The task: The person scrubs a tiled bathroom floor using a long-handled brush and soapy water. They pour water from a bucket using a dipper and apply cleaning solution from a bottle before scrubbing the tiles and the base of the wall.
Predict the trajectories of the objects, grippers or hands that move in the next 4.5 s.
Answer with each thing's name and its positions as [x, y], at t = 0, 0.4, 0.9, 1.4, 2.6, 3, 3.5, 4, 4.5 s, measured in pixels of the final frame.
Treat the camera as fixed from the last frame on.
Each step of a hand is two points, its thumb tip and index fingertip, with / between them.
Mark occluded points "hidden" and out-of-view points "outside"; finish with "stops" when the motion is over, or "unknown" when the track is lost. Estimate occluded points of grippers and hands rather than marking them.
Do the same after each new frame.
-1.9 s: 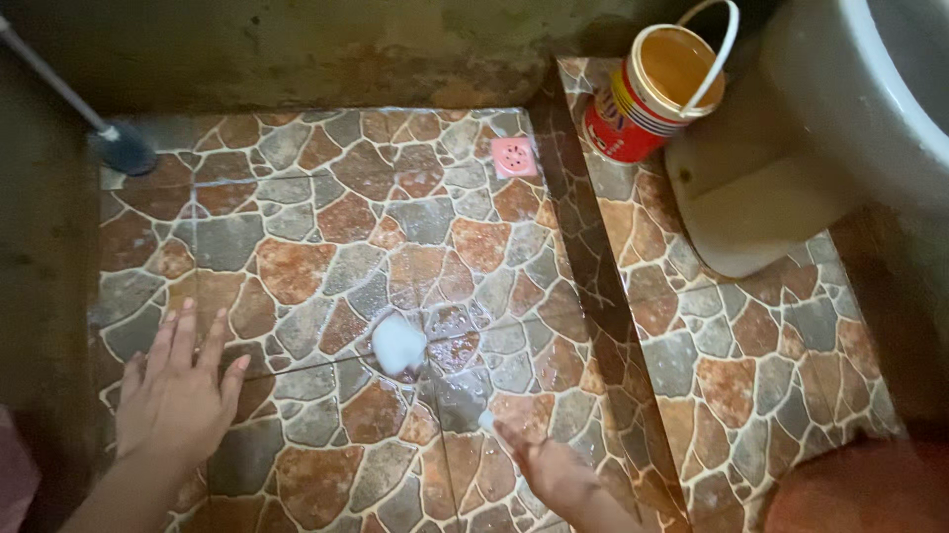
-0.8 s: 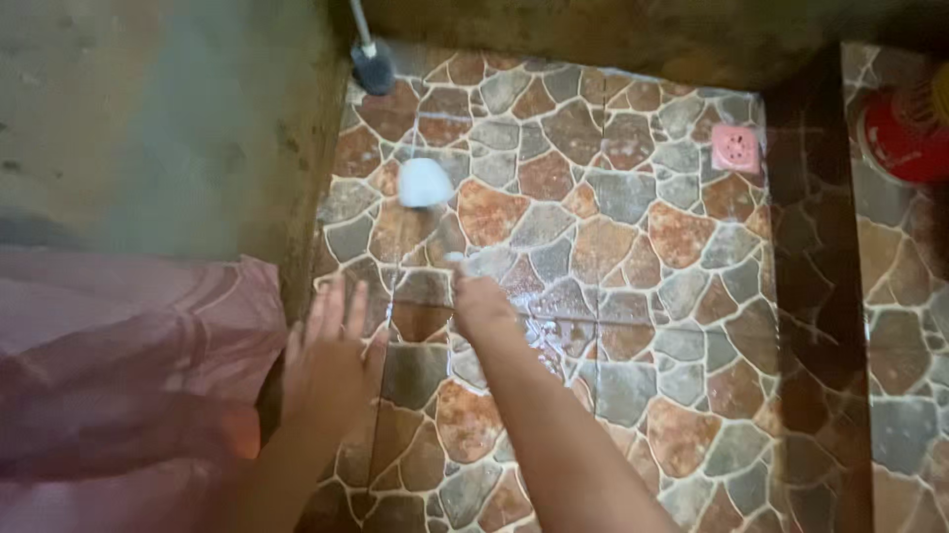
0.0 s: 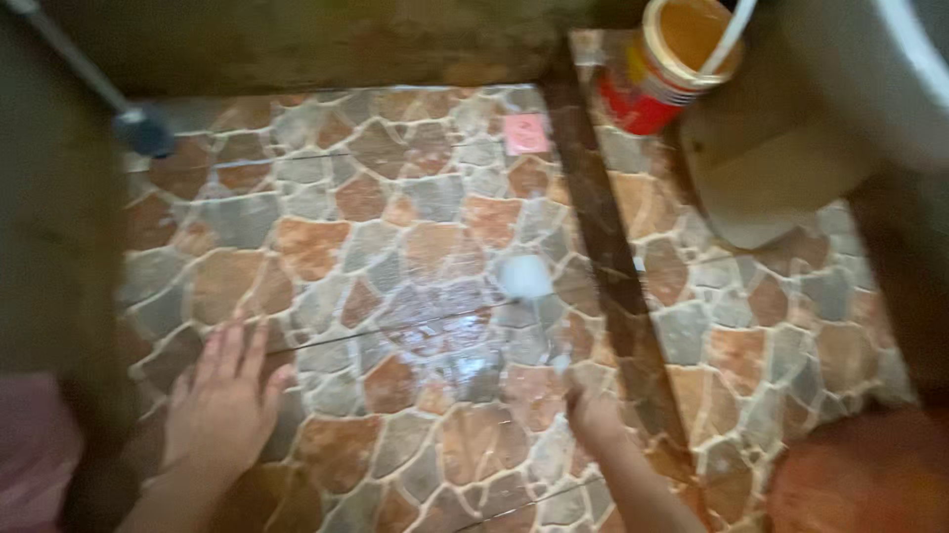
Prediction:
white long-handled scrub brush: [547, 329] [597, 361] [579, 297] [561, 280] [623, 182] outside outside outside outside
left hand: [283, 376]/[256, 324] [370, 334]/[348, 286] [400, 280]/[379, 237] [392, 197]/[371, 162] [386, 126]/[355, 71] outside unknown
right hand: [573, 402]/[580, 399] [630, 433]/[631, 404] [597, 352]/[597, 333] [591, 333]/[586, 314] [661, 206]/[656, 208] outside unknown

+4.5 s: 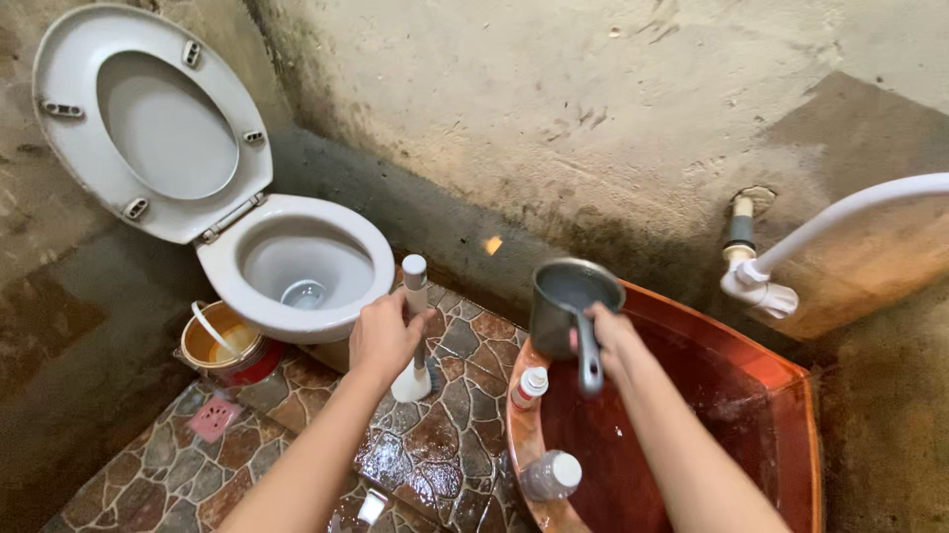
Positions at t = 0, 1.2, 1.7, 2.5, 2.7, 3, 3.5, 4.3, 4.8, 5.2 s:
white long-handled scrub brush: [415, 329] [376, 308] [392, 305] [372, 292] [345, 296] [282, 331] [173, 411] [352, 404] [356, 414] [264, 450]
gray water dipper: [575, 311] [633, 199] [649, 385] [617, 251] [599, 222] [566, 212] [503, 200] [711, 430] [625, 437] [643, 377]
left hand: [431, 314]/[413, 307] [392, 293]/[371, 289] [404, 294]/[385, 288] [384, 278]/[370, 271] [357, 283]/[344, 271] [294, 314]/[276, 303] [191, 382]/[171, 365] [362, 396]/[344, 373] [363, 406]/[345, 395] [274, 443]/[258, 434]
right hand: [587, 310]/[579, 320] [611, 289]/[627, 268] [622, 415]/[628, 415] [602, 281]/[605, 297] [574, 255]/[595, 260] [540, 259]/[560, 252] [516, 291]/[525, 276] [684, 455]/[688, 451] [642, 441]/[632, 457] [688, 391]/[671, 401]

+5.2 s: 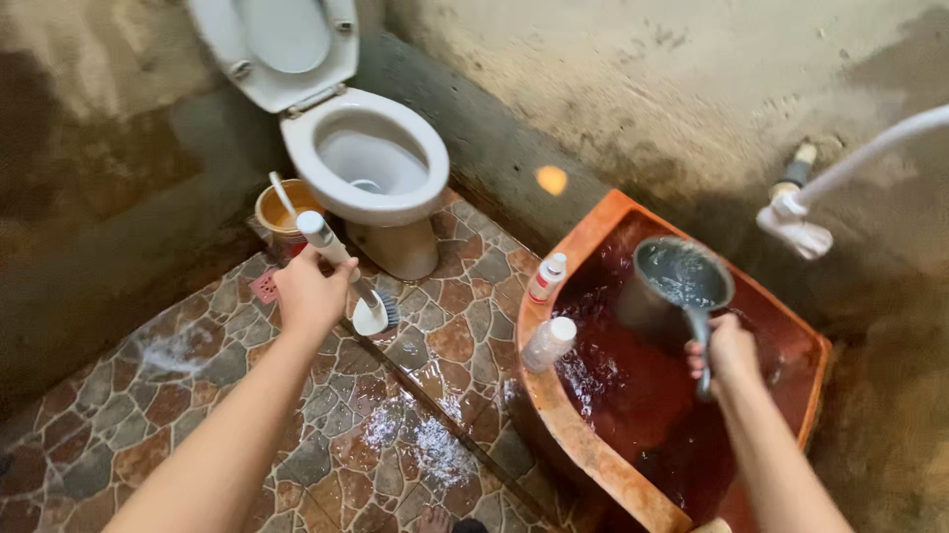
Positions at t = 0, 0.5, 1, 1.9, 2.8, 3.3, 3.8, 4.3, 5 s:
white long-handled scrub brush: [344, 269] [178, 313] outside outside outside [158, 289] [438, 260] [465, 243] [413, 230]
gray water dipper: [678, 289] [538, 118] [330, 335] [221, 395] [269, 167] [541, 151] [732, 360] [671, 336] [616, 229]
left hand: [352, 265]/[340, 257] [174, 300]/[155, 296] outside outside outside [172, 273]/[151, 265] [448, 255]/[433, 235] [475, 233]/[459, 224] [420, 224]/[405, 213]
right hand: [716, 320]/[698, 329] [609, 154]/[596, 168] [362, 333]/[380, 355] [260, 366]/[265, 382] [252, 255]/[279, 247] [559, 218]/[565, 225] [684, 386]/[686, 391] [686, 360]/[671, 368] [632, 272]/[617, 286]

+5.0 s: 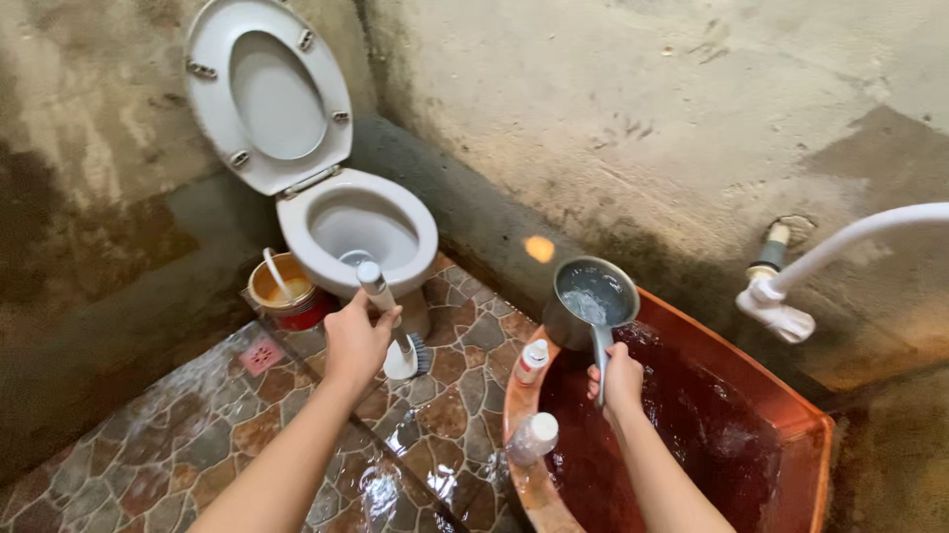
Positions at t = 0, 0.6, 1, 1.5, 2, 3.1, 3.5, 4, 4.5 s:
white long-handled scrub brush: [390, 315] [328, 327] [228, 327] [158, 350] [273, 325] [210, 335] [178, 343] [182, 324] [200, 314]
left hand: [396, 311]/[383, 299] [335, 315]/[320, 306] [265, 330]/[270, 315] [69, 355]/[83, 335] outside [40, 464]/[26, 458] [30, 476]/[15, 470] [40, 475]/[28, 467] [39, 485]/[35, 476]
right hand: [612, 346]/[598, 359] [649, 297]/[660, 307] [296, 297]/[300, 279] [211, 355]/[231, 356] [288, 329]/[289, 335] [234, 327]/[243, 334] [213, 341]/[220, 344] [211, 326]/[222, 325] [238, 315]/[239, 312]

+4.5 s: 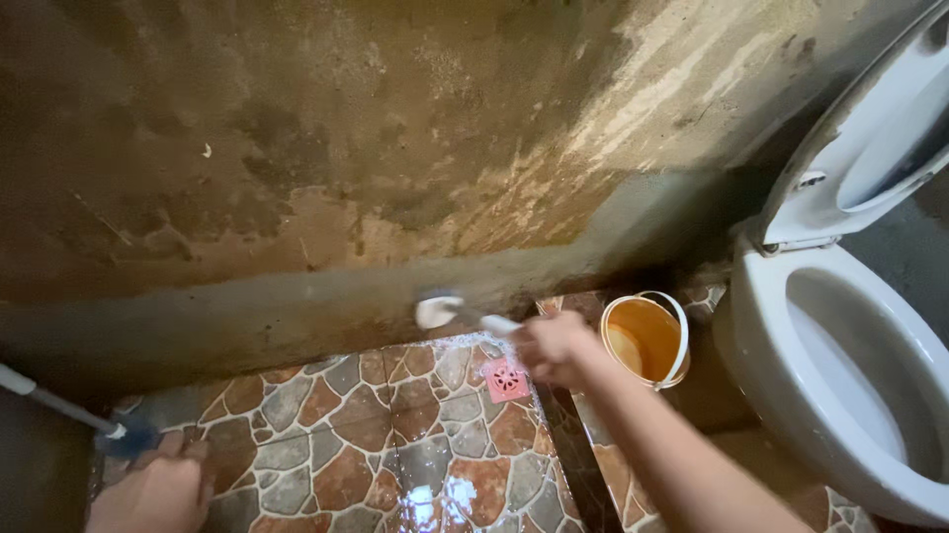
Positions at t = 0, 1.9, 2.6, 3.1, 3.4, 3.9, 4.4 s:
white long-handled scrub brush: [482, 321] [403, 362] [209, 385] [451, 322] [473, 370] outside outside
left hand: [206, 479]/[205, 452] [193, 517]/[171, 512] outside outside [286, 467]/[296, 392] outside unknown
right hand: [537, 357]/[530, 347] [397, 392]/[409, 396] [255, 415]/[263, 410] [474, 357]/[486, 372] [551, 373]/[574, 403] outside unknown

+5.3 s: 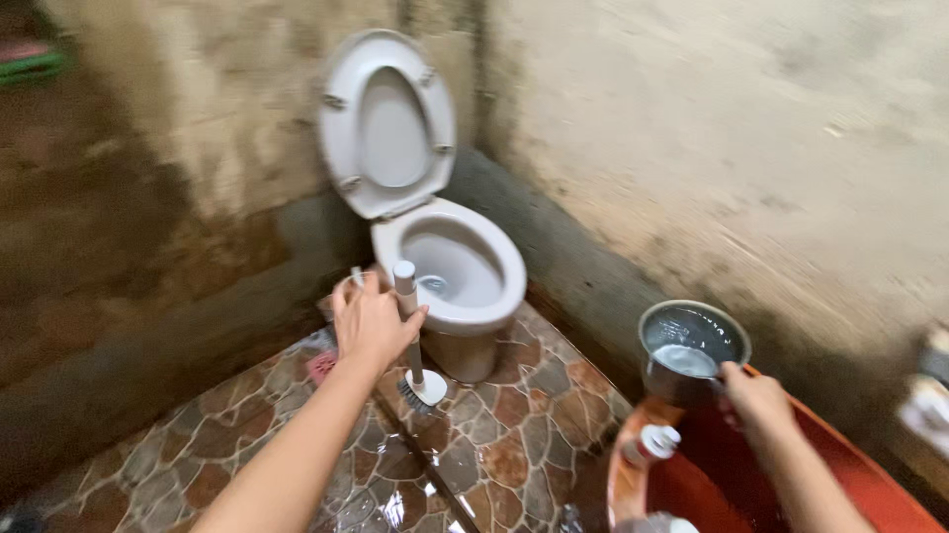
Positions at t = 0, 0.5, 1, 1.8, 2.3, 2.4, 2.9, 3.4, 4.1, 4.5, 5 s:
white long-handled scrub brush: [414, 335] [193, 311] [38, 342] outside outside outside [121, 349] [433, 325] [586, 365] [588, 362] [588, 351]
gray water dipper: [692, 354] [443, 247] [386, 229] [260, 254] [235, 283] [199, 258] [343, 204] [669, 307] outside [763, 480] [718, 374]
left hand: [424, 310]/[399, 306] [192, 277]/[170, 297] [32, 317]/[13, 344] outside outside outside [133, 332]/[114, 334] [450, 320]/[458, 277] [580, 375]/[609, 323] [588, 366]/[610, 326] [593, 352]/[597, 328]
right hand: [723, 367]/[721, 398] [458, 247]/[458, 253] [410, 225]/[410, 227] [295, 247]/[294, 261] [209, 336]/[222, 335] [173, 331]/[193, 314] [357, 270]/[372, 256] [668, 356]/[681, 349] outside outside [746, 427]/[725, 437]

